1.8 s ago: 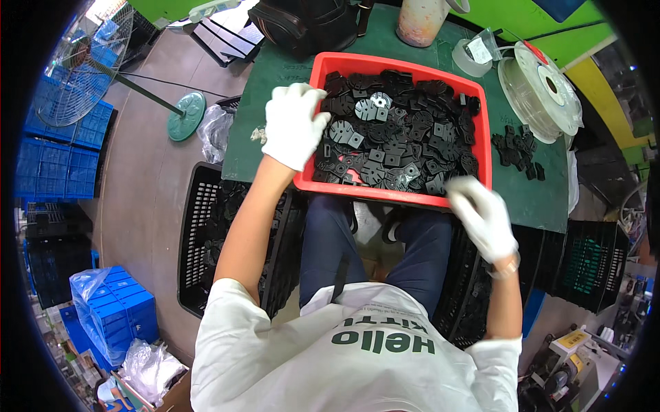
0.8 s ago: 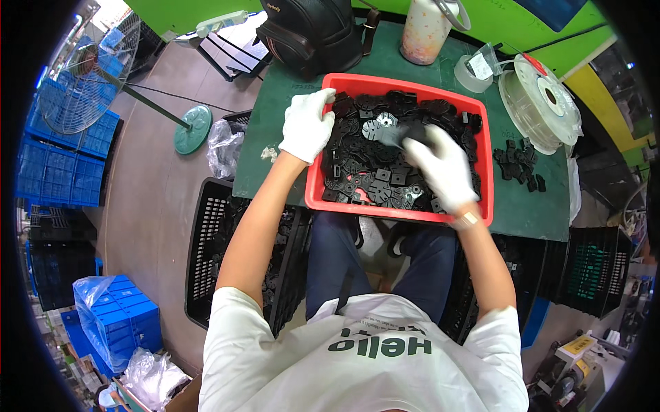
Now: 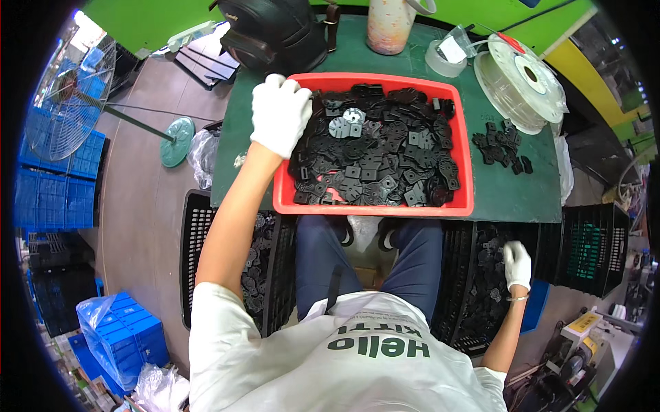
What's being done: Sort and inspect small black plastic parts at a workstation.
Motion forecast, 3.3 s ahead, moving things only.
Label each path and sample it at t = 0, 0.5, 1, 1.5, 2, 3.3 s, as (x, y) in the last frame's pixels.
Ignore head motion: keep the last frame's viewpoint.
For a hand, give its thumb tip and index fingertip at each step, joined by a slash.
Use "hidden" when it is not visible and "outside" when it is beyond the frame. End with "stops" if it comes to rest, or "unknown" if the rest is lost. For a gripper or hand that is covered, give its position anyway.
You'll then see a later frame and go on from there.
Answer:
bunch of black plastic plates: (346, 124) (344, 117) (351, 118) (348, 120) (347, 121) (383, 143)
left hand: (309, 105)/(308, 97) (362, 155)/(364, 129) (350, 134)/(350, 124) (345, 133)/(342, 114) (340, 127)/(340, 119) (389, 160)/(387, 131)
right hand: (504, 250)/(506, 246) (484, 150)/(479, 143) (456, 146)/(458, 128) (502, 249)/(502, 244) (491, 188)/(491, 179) (388, 151)/(383, 145)

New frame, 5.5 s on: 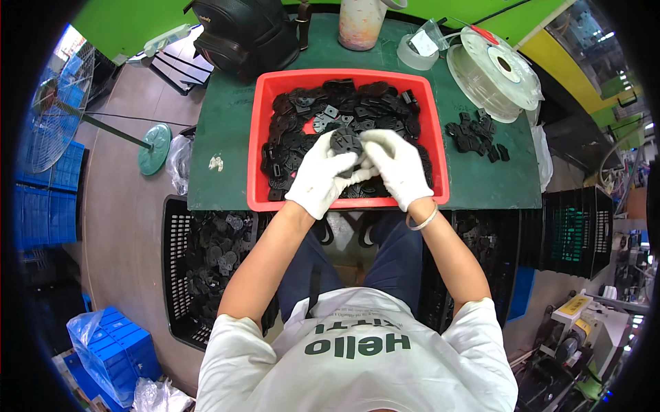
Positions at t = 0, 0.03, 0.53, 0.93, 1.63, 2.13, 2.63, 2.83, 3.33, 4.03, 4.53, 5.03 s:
bunch of black plastic plates: (346, 146) (345, 148) (333, 145) (335, 146) (332, 150) (340, 151) (338, 150) (295, 183) (206, 273) hidden hidden hidden
black plastic plate: hidden hidden (378, 142) (421, 135) hidden hidden hidden hidden hidden hidden hidden hidden
black plastic plate: hidden hidden hidden hidden hidden (418, 146) (485, 248) hidden hidden hidden hidden hidden
black plastic plate: hidden hidden hidden hidden hidden hidden hidden hidden (382, 141) (356, 158) (333, 160) (343, 161)
left hand: (353, 153)/(354, 135) (349, 153)/(350, 136) (333, 144)/(337, 128) (332, 141)/(338, 129) (329, 143)/(337, 129) (339, 152)/(346, 133) (342, 151)/(344, 128) (286, 186)/(303, 152) (211, 275)/(204, 267) (344, 181)/(332, 151) (316, 138)/(332, 134) (325, 136)/(352, 139)
right hand: (377, 141)/(374, 134) (381, 137)/(379, 130) (381, 148)/(380, 132) (434, 148)/(439, 134) (457, 182)/(459, 174) (425, 156)/(423, 142) (487, 249)/(489, 243) (476, 194)/(476, 186) (390, 141)/(379, 132) (381, 165)/(374, 156) (394, 115)/(394, 101) (386, 164)/(381, 150)

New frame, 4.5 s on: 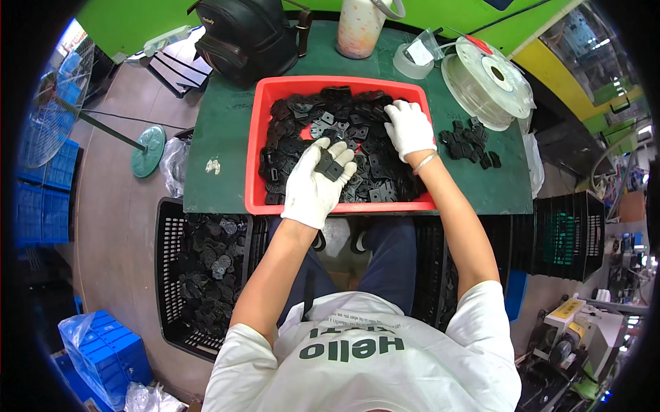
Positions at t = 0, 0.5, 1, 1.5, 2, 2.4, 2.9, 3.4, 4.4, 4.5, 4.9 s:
black plastic plate: (329, 166) (339, 167) (338, 166) (341, 168) (343, 170) (340, 174) (252, 261) hidden hidden hidden hidden
black plastic plate: hidden (363, 165) (369, 161) (366, 156) (363, 151) (458, 250) hidden hidden hidden hidden hidden
black plastic plate: hidden hidden hidden hidden hidden hidden hidden (381, 148) (307, 211) (306, 214) (322, 204)
black plastic plate: hidden hidden hidden hidden hidden hidden hidden hidden (395, 113) (386, 120) (362, 197)
left hand: (313, 144)/(328, 140) (322, 142)/(348, 145) (340, 158)/(351, 143) (341, 163)/(346, 141) (356, 187)/(357, 137) (335, 152)/(349, 149) (251, 249)/(261, 246) (208, 274)/(200, 266) (320, 225)/(320, 202) (318, 228)/(320, 205) (336, 214)/(339, 197)
right hand: (388, 123)/(389, 108) (381, 170)/(377, 157) (386, 163)/(379, 151) (355, 169)/(346, 156) (362, 152)/(367, 134) (462, 243)/(462, 236) (437, 176)/(436, 163) (388, 159)/(394, 142) (394, 119)/(399, 101) (390, 127)/(392, 113) (376, 205)/(371, 198)

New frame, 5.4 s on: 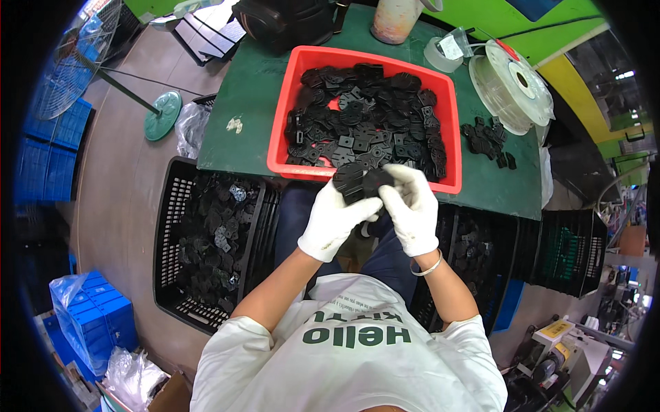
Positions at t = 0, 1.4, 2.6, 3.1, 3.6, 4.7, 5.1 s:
black plastic plate: (349, 180) (356, 162) (343, 178) (336, 185) (218, 243) hidden hidden
black plastic plate: (377, 183) (378, 183) (370, 196) (363, 198) (221, 246) hidden hidden
black plastic plate: hidden hidden hidden hidden hidden (404, 100) (383, 154)
left hand: (376, 200)/(374, 178) (374, 178)/(383, 169) (345, 174)/(374, 182) (356, 214)/(364, 190) (222, 255)/(215, 240) (282, 207)/(294, 193) (371, 144)/(379, 133)
right hand: (382, 191)/(384, 169) (396, 175)/(384, 163) (397, 202)/(395, 191) (399, 186)/(393, 170) (416, 95)/(429, 82) (403, 103)/(399, 95) (401, 149)/(386, 133)

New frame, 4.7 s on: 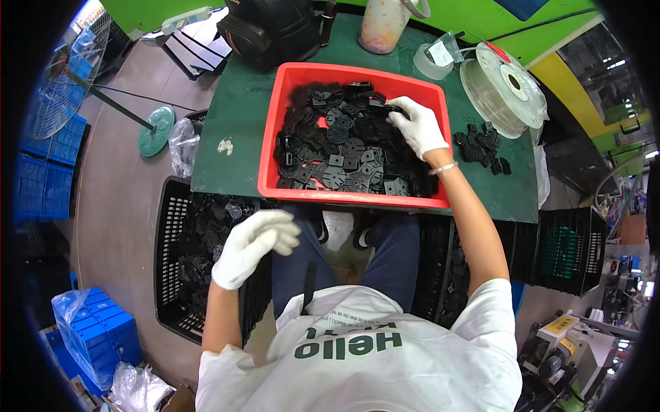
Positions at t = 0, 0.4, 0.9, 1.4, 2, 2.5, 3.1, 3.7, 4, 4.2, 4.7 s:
black plastic plate: (393, 113) (372, 172) (352, 162) (347, 158) (340, 161) (345, 162) (317, 206) hidden hidden hidden hidden
black plastic plate: hidden hidden hidden hidden hidden (385, 104) (406, 174) (383, 210) (363, 244) (365, 236) hidden
left hand: (275, 231)/(286, 214) (359, 166)/(368, 151) (355, 174)/(356, 156) (348, 169)/(352, 147) (345, 168)/(344, 141) (355, 173)/(347, 144) (321, 221)/(327, 191) (219, 244)/(206, 229) (342, 243)/(350, 225) (349, 240)/(352, 221) (224, 244)/(218, 238)
right hand: (392, 117)/(388, 108) (391, 166)/(374, 151) (396, 129)/(400, 111) (391, 147)/(389, 132) (361, 200)/(353, 183) (391, 109)/(393, 102) (422, 184)/(420, 174) (401, 222)/(399, 218) (384, 244)/(376, 241) (384, 227)/(378, 219) (393, 147)/(398, 122)

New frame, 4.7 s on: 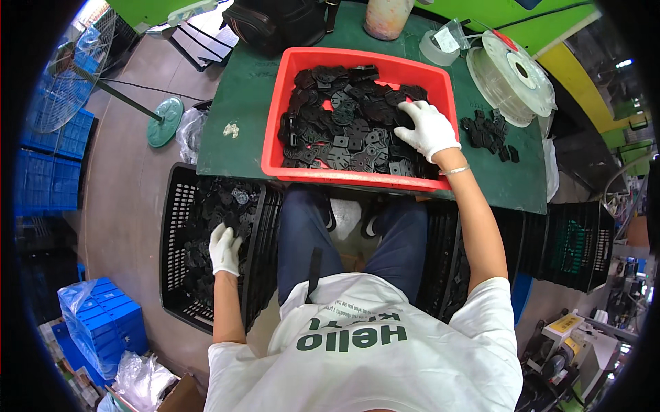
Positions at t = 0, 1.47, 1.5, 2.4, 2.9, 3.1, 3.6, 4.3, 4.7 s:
black plastic plate: hidden (332, 161) (331, 161) (347, 182) (342, 198) (346, 197) (349, 210) (215, 251) (220, 268)
black plastic plate: hidden hidden hidden hidden hidden (401, 109) (366, 205) (217, 251) (222, 268)
left hand: (229, 229)/(223, 223) (293, 146)/(329, 137) (292, 145)/(329, 137) (354, 185)/(354, 160) (338, 196)/(349, 177) (338, 190)/(352, 175) (339, 181)/(368, 180) (224, 255)/(216, 244) (222, 271)/(216, 263)
right hand: (399, 130)/(404, 106) (385, 115)/(385, 106) (388, 113)/(386, 106) (369, 175)/(355, 160) (395, 118)/(392, 112) (411, 116)/(406, 107) (385, 199)/(370, 187) (430, 173)/(420, 132) (393, 117)/(394, 97)

